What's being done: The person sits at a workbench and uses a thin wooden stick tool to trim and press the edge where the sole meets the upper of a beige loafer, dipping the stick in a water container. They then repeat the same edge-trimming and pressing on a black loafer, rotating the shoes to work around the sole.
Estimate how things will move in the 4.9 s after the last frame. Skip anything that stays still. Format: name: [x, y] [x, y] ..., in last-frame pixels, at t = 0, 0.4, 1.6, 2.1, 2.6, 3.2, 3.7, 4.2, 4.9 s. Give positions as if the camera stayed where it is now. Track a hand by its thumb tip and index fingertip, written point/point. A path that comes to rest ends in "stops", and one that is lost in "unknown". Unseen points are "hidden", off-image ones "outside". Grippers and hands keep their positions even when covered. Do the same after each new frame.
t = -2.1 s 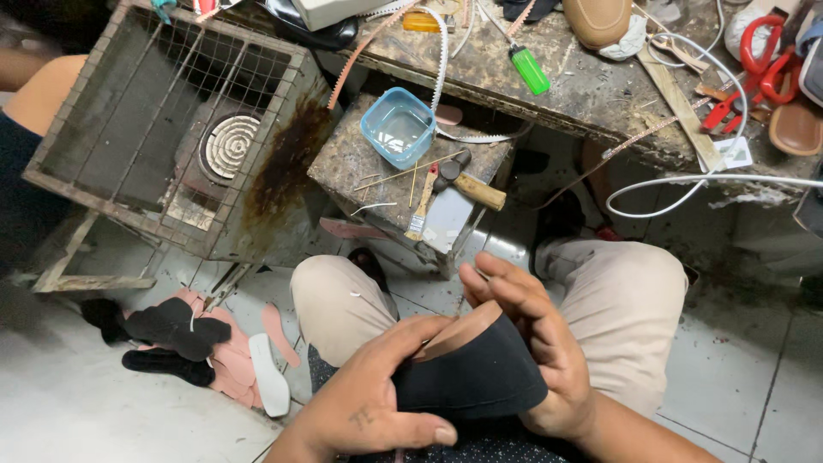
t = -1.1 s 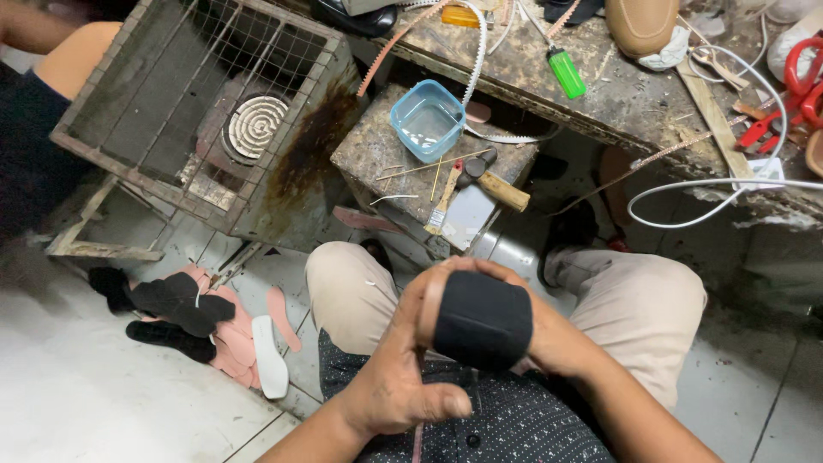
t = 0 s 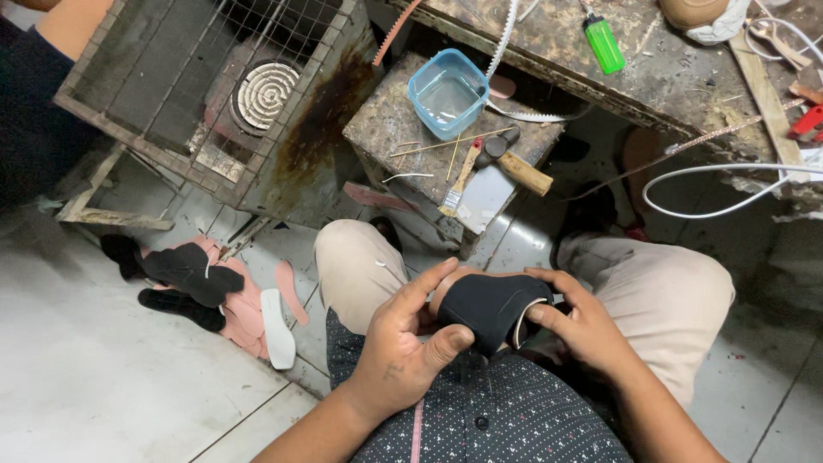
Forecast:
black loafer with cream piping: [492, 310] [489, 312] [552, 336] [540, 336] [495, 280] [496, 277] [520, 207] outside outside
left hand: [465, 338]/[455, 263] [459, 328]/[449, 265] [527, 416]/[521, 330] [520, 399]/[507, 319] [394, 278]/[413, 248] [410, 312]/[414, 264] [467, 316]/[464, 248] [434, 234]/[403, 178] [402, 183]/[374, 155]
right hand: [534, 312]/[530, 274] [528, 314]/[522, 285] [557, 281]/[542, 264] [554, 277]/[544, 268] [610, 257]/[580, 253] [597, 279]/[574, 250] [524, 329]/[514, 258] outside/[776, 67] outside

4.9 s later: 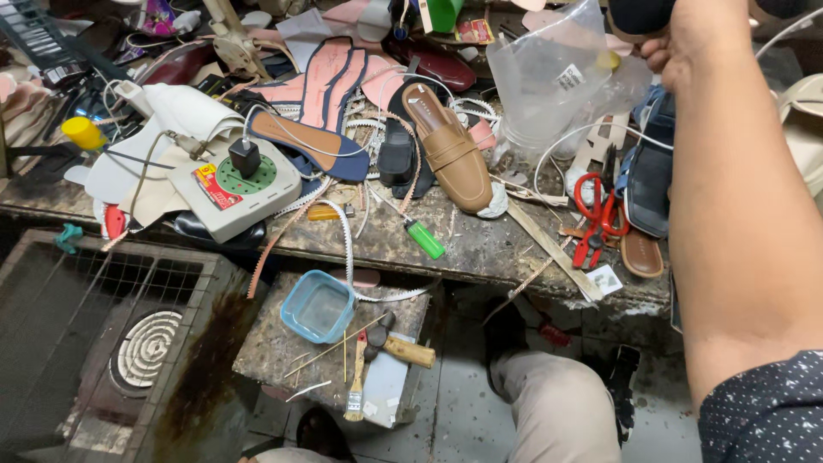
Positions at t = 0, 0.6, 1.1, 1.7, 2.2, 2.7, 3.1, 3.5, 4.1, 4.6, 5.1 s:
black loafer with cream piping: hidden hidden [776, 42] outside outside outside outside outside outside outside outside

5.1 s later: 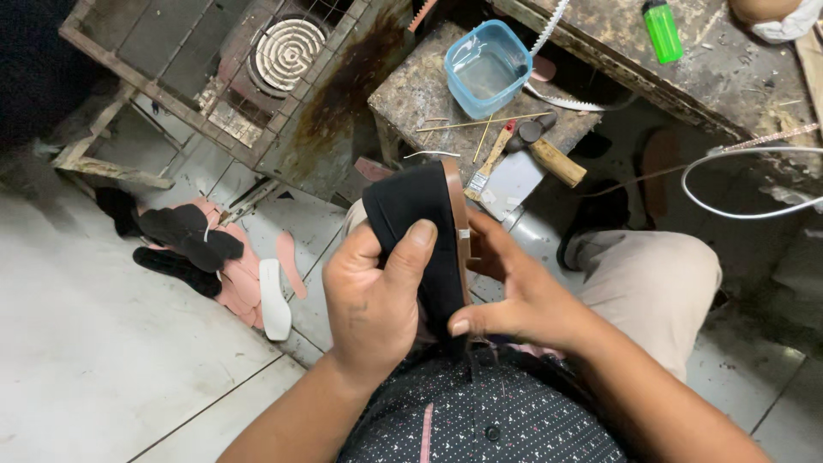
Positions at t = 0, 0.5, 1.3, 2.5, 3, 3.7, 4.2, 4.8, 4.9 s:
black loafer with cream piping: [431, 251] [502, 351] [411, 273] [396, 265] stops
left hand: [421, 235]/[435, 224] [426, 342]/[425, 305] [411, 354]/[405, 334] [391, 331]/[388, 312] stops
right hand: [460, 324]/[457, 218] [528, 355]/[495, 319] [427, 338]/[431, 325] [407, 332]/[418, 324] stops

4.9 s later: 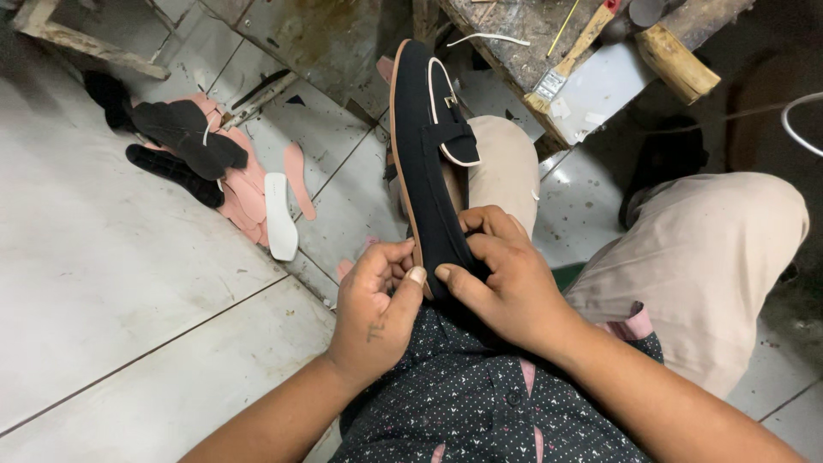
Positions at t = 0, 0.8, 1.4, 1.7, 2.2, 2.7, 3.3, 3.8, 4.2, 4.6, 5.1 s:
black loafer with cream piping: [431, 174] [416, 166] [421, 167] [417, 162] [433, 171] [458, 178] [461, 181] [456, 175] [466, 169] [475, 156] [472, 150]
left hand: [421, 275]/[417, 251] [419, 278]/[398, 257] [415, 282]/[408, 266] [411, 280]/[399, 268] [430, 276]/[413, 259] [440, 281]/[421, 265] [441, 279]/[420, 265] [443, 264]/[427, 248] [448, 264]/[437, 245] [458, 253]/[436, 235] [456, 247]/[434, 229]
right hand: [444, 275]/[456, 262] [436, 283]/[458, 272] [436, 282]/[458, 269] [434, 285]/[455, 270] [449, 279]/[464, 246] [536, 207]/[556, 173] outside [592, 76]/[616, 72] [652, 34]/[652, 23] unknown

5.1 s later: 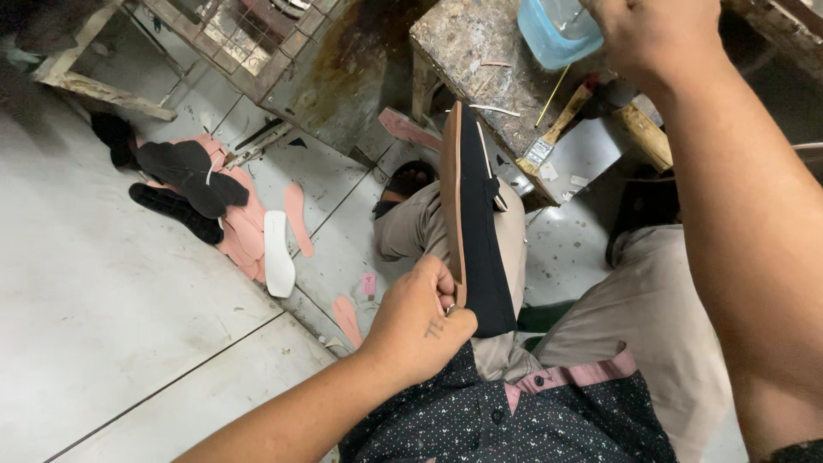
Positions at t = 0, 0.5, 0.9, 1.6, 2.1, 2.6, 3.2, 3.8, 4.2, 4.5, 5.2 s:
long thin wooden stick: hidden hidden [636, 231] [543, 267] [516, 285] [519, 297] [517, 292] [694, 299] [552, 330] [543, 327] [544, 331]
left hand: [464, 313]/[443, 294] [463, 319]/[444, 302] [460, 321]/[452, 301] [457, 320]/[453, 300] [460, 321]/[455, 300] [457, 319]/[453, 300] [460, 321]/[455, 300] [455, 317]/[450, 299] [453, 319]/[447, 303] [454, 322]/[449, 304] [492, 361]/[439, 299]

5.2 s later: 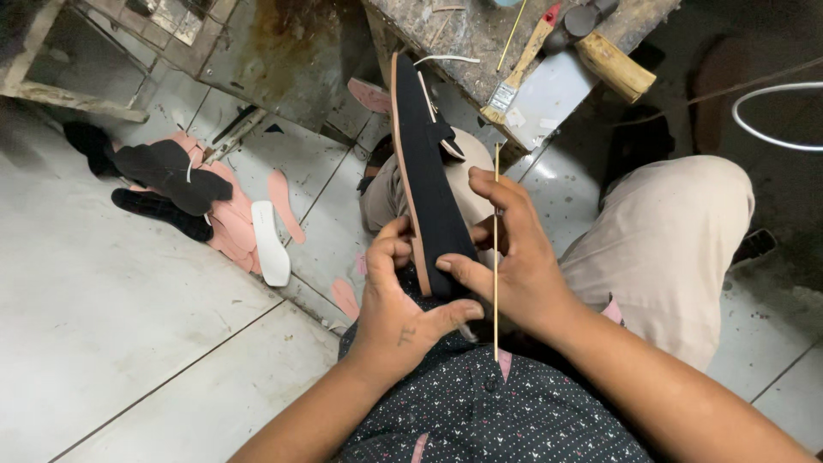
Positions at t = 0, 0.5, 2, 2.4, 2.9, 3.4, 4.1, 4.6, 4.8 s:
black loafer with cream piping: [430, 180] [398, 204] [438, 260] [438, 262] [434, 266] [451, 202] [499, 242] [420, 175] [414, 181]
long thin wooden stick: [496, 252] [569, 61] [629, 43] stops
left hand: [466, 304]/[406, 247] [392, 306]/[358, 238] [468, 189]/[480, 164] [486, 198]/[477, 205] [483, 214]/[474, 214] [330, 179]/[370, 98] [455, 263]/[486, 189] [372, 154]/[391, 131] [368, 163]/[383, 142]
right hand: [449, 260]/[478, 178] [585, 48]/[583, 1] [505, 194]/[493, 191] [500, 196]/[493, 196] [498, 207]/[490, 206] [503, 290]/[512, 180] [543, 238]/[570, 170] [560, 198]/[499, 199] [556, 202]/[480, 221]

